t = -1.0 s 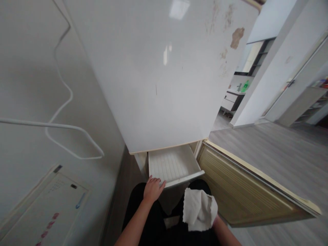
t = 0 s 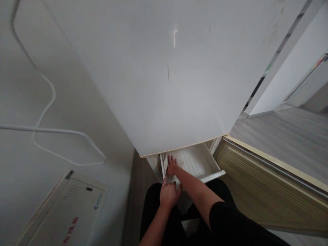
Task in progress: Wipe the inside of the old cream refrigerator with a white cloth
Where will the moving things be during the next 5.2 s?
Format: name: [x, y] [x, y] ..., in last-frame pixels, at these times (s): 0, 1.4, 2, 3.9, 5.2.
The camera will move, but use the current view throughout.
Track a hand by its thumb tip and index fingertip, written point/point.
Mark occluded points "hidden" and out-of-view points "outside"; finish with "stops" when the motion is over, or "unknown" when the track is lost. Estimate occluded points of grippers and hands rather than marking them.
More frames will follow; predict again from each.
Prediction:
white cloth: [169, 164] [172, 167] [191, 162] [168, 173] [183, 161]
right hand: [167, 171]/[168, 163] [173, 178]/[166, 168] [196, 178]/[196, 157] [174, 179]/[171, 177] [178, 169]/[182, 160]

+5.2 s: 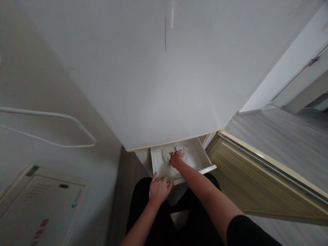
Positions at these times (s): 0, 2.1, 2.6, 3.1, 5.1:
white cloth: [174, 154] [179, 163] hidden hidden hidden
left hand: [172, 179]/[167, 182] [169, 179]/[166, 174] [173, 184]/[166, 167] stops
right hand: [169, 163]/[173, 154] [175, 158]/[173, 163] [160, 187]/[158, 185] unknown

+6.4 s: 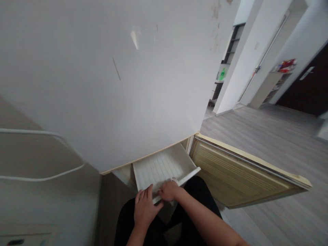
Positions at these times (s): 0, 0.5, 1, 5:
white cloth: [167, 186] [166, 187] [147, 199] hidden
left hand: [159, 199]/[152, 186] [154, 200]/[152, 186] [138, 214]/[134, 203] [138, 209]/[135, 199]
right hand: [157, 192]/[161, 194] [151, 199]/[152, 199] [139, 234]/[133, 219] unknown

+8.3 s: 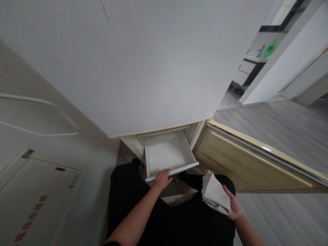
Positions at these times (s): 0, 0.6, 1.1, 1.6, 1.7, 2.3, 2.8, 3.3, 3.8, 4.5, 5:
white cloth: [216, 194] [193, 174] [170, 178] [168, 178] [169, 180] [159, 164] [154, 155] [171, 154] [167, 162] [166, 162] [166, 156]
left hand: [175, 177]/[171, 172] [177, 176]/[175, 170] [166, 172]/[165, 170] [183, 188]/[187, 181] [179, 181]/[183, 176] [166, 184]/[166, 174] [166, 183]/[164, 175] [167, 180]/[167, 173] [166, 177]/[168, 173] [168, 179]/[167, 173] [168, 182]/[167, 175]
right hand: [222, 187]/[209, 189] [199, 170]/[192, 172] [172, 175]/[167, 176] unknown

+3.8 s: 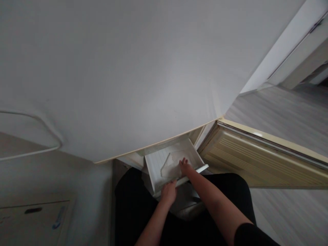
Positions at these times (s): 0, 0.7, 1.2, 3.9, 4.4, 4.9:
white cloth: [172, 167] [172, 168] [171, 162] hidden hidden [160, 160]
left hand: [175, 188]/[176, 182] [179, 189]/[176, 182] [179, 193]/[175, 184] [196, 211]/[196, 201] [171, 191]/[171, 184] unknown
right hand: [182, 178]/[180, 160] [181, 179]/[181, 162] [172, 169]/[177, 156] unknown

